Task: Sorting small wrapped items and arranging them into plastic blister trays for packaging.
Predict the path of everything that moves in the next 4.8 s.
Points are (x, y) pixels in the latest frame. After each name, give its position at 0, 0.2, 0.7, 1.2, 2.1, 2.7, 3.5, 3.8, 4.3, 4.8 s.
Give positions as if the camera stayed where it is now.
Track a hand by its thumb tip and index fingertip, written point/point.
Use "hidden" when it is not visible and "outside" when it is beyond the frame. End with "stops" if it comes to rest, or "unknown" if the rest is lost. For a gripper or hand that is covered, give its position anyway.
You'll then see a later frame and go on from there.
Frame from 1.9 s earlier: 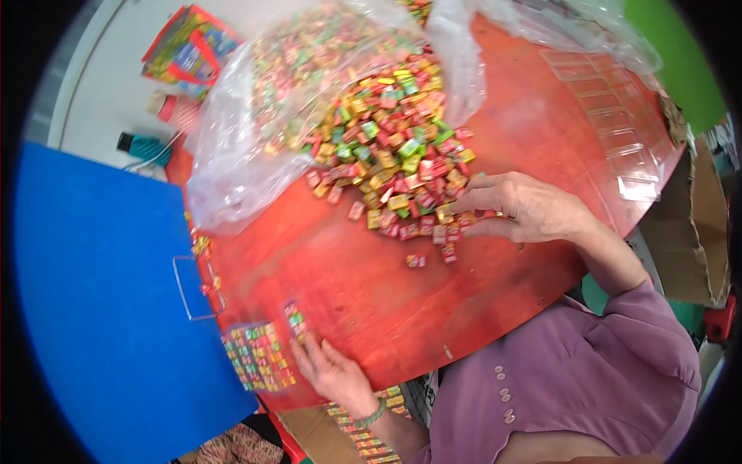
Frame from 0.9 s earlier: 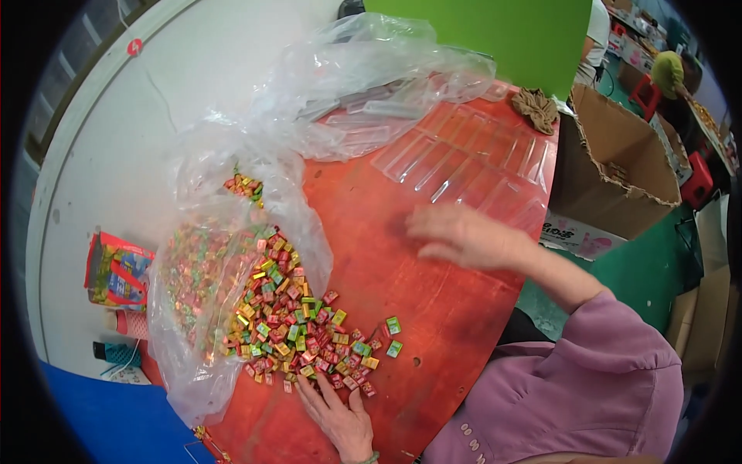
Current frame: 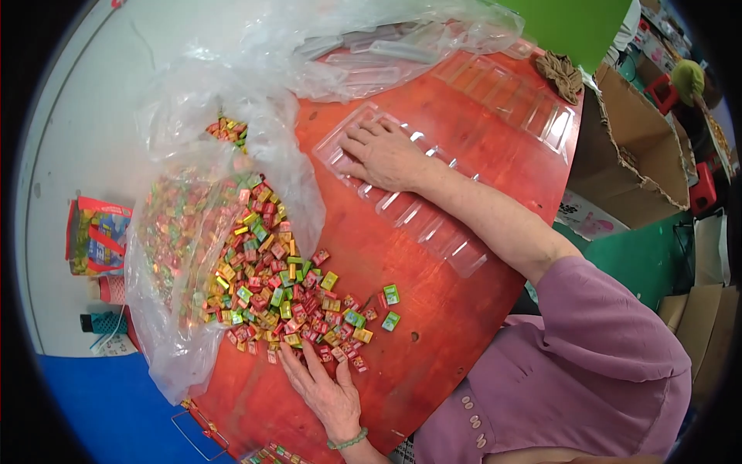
row of clear plastic blister trays: (403, 191) (399, 204) (406, 198) (418, 205) stops
blue-green wrapped candy: hidden hidden hidden hidden (403, 358) (407, 355) (413, 365) (415, 369) (412, 359) (414, 362)
pink-red wrapped candy: hidden hidden hidden hidden (334, 392) (371, 414) (378, 410) (379, 411) (386, 418) (391, 415)
left hand: (341, 357)/(300, 343) (348, 358)/(306, 341) (345, 354)/(300, 339) (343, 359)/(308, 347) (340, 402)/(328, 397) (364, 414)/(354, 406) (387, 411)/(366, 408) (386, 411)/(366, 405) (402, 414)/(376, 411) (407, 409)/(387, 404)
right hand: (346, 169)/(348, 141) (332, 189)/(331, 159) (338, 186)/(334, 155) (338, 336)/(312, 324) (383, 352)/(362, 338) (418, 359)/(405, 347) (425, 377)/(402, 365) (428, 378)/(408, 362) (423, 363)/(410, 351) (425, 377)/(398, 363)

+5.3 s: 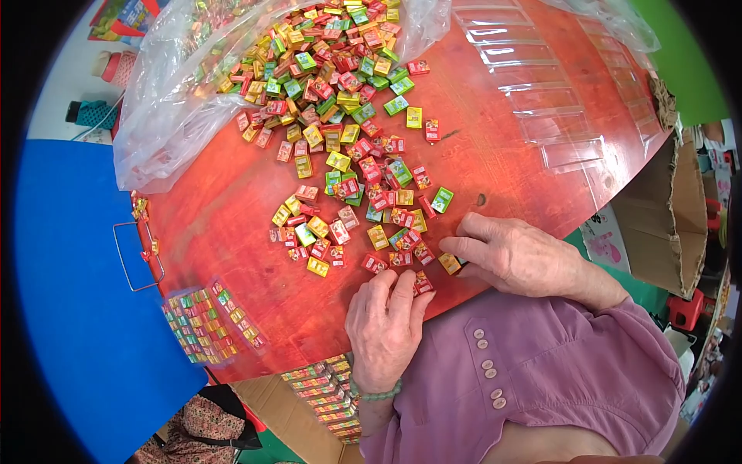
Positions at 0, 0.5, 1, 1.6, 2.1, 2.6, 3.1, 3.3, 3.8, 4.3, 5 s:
yellow wrapped candy: (318, 267) (318, 267) (320, 266) (388, 313) (406, 290) (400, 293) (402, 294) (403, 295) (405, 296) hidden hidden
red wrapped candy: (422, 282) (420, 280) (420, 280) (420, 280) (420, 280) (420, 280) (416, 289) (412, 291) (414, 286) (414, 286) (405, 294)
green wrapped candy: (442, 200) (442, 200) (442, 200) (442, 200) (442, 200) (442, 200) (442, 200) (442, 200) (445, 204) (447, 266) (417, 297)
yellow-orange wrapped candy: (450, 262) (447, 260) (449, 263) (448, 258) (447, 260) (442, 274) (436, 275) (433, 275) (426, 275) stops
blue-green wrapped candy: (458, 239) (457, 243) hidden hidden hidden hidden hidden hidden (438, 269) stops
left hand: (427, 293)/(410, 273) (424, 293)/(397, 276) (346, 275)/(319, 263) (393, 317)/(374, 296) (407, 297)/(397, 272) (404, 305)/(383, 276) (414, 299)/(402, 274) (409, 302)/(399, 279) (420, 298)/(401, 273) (419, 296)/(404, 274) (413, 298)/(401, 274)
right hand: (467, 274)/(448, 248) (463, 262)/(457, 233) (456, 282)/(444, 252) (457, 277)/(446, 251) (455, 280)/(445, 253) (449, 293)/(439, 266) (438, 294)/(416, 274) (434, 295)/(417, 279) (450, 220)/(443, 195) (461, 275)/(439, 261) (429, 301)/(399, 288)

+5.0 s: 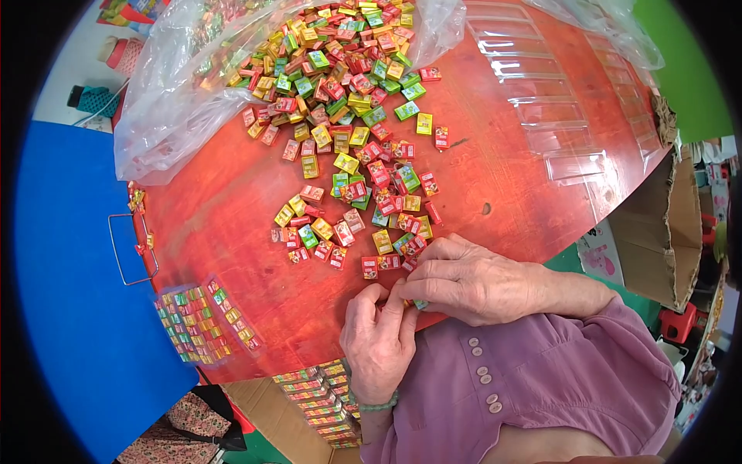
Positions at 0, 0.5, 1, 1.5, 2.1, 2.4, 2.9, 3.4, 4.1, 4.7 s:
yellow wrapped candy: hidden hidden (393, 307) (395, 306) (398, 305) (399, 305) (395, 302) (395, 306) (409, 299) hidden
red wrapped candy: (405, 300) (398, 305) (402, 297) (404, 296) (408, 294) (409, 297) (407, 294) (406, 296) (418, 293) (560, 169)
green wrapped candy: (420, 304) (418, 296) (417, 289) (417, 289) (417, 289) (420, 288) (418, 287) (417, 288) (425, 288) (567, 167)
yellow-orange wrapped candy: (430, 282) (430, 282) (430, 282) (430, 282) (430, 282) (435, 283) (434, 284) (433, 282) (530, 217) (591, 167)
red wrapped candy: (432, 212) (432, 212) (444, 227) (454, 241) hidden hidden hidden hidden hidden hidden
left hand: (413, 304)/(403, 281) (403, 309)/(391, 284) (410, 306)/(391, 281) (410, 302)/(395, 276) (422, 303)/(400, 275) (412, 313)/(396, 281) (405, 314)/(390, 284) (409, 312)/(392, 284) (418, 303)/(407, 282) (553, 182)/(557, 157)
right hand: (430, 309)/(401, 295) (436, 312)/(403, 297) (444, 236)/(429, 218) (472, 256)/(465, 243) (455, 298)/(435, 262) (449, 295)/(433, 269) (439, 298)/(425, 270) (447, 296)/(430, 263) (448, 291)/(429, 272) (569, 184)/(572, 160)

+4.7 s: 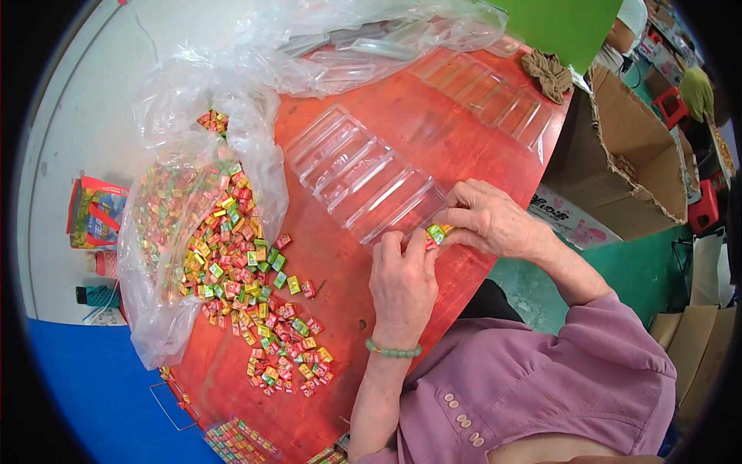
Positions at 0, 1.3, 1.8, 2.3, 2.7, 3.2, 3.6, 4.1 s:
single clear blister tray: hidden (430, 246) (408, 330) (329, 408) (266, 425) stops
red wrapped candy: (311, 383) (311, 383) (311, 383) (311, 383) (311, 383) (318, 381) (323, 380) (328, 384)
green wrapped candy: hidden hidden (314, 369) (314, 369) (314, 369) (339, 375) (345, 373) (345, 373)
left hand: (431, 254)/(420, 233) (441, 296)/(422, 269) (424, 350)/(401, 325) (350, 415)/(326, 408) (281, 429)/(263, 428) (338, 382)/(318, 370) (346, 384)/(324, 375) (345, 386)/(331, 382)
right hand: (445, 248)/(438, 225) (470, 268)/(464, 217) (444, 338)/(424, 313) (403, 377)/(387, 349) (372, 377)/(338, 355) (378, 370)/(349, 359) (378, 377)/(351, 364) (372, 363)/(344, 355)

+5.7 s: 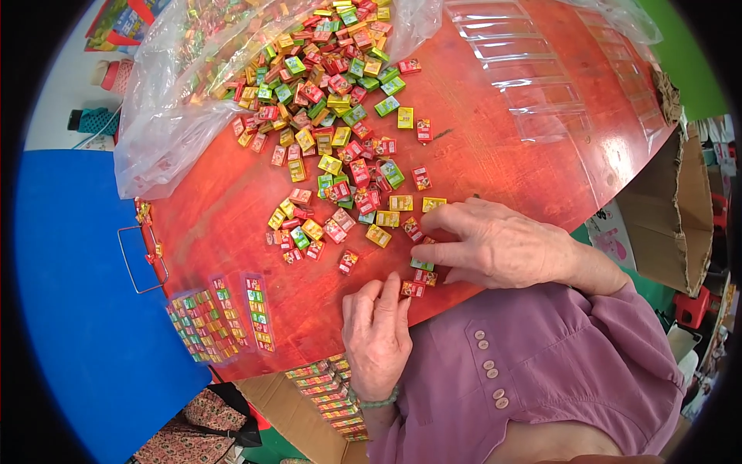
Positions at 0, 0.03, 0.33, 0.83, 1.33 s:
red wrapped candy: hidden hidden (394, 295) (394, 300) (413, 284)
left hand: (404, 299)/(396, 274) (404, 298)/(394, 273) (411, 296)/(383, 269) (402, 310)/(384, 285) (419, 294)/(399, 273)
right hand: (449, 284)/(422, 256) (447, 285)/(417, 259) (435, 289)/(415, 270) (435, 288)/(420, 267) (436, 286)/(414, 268)

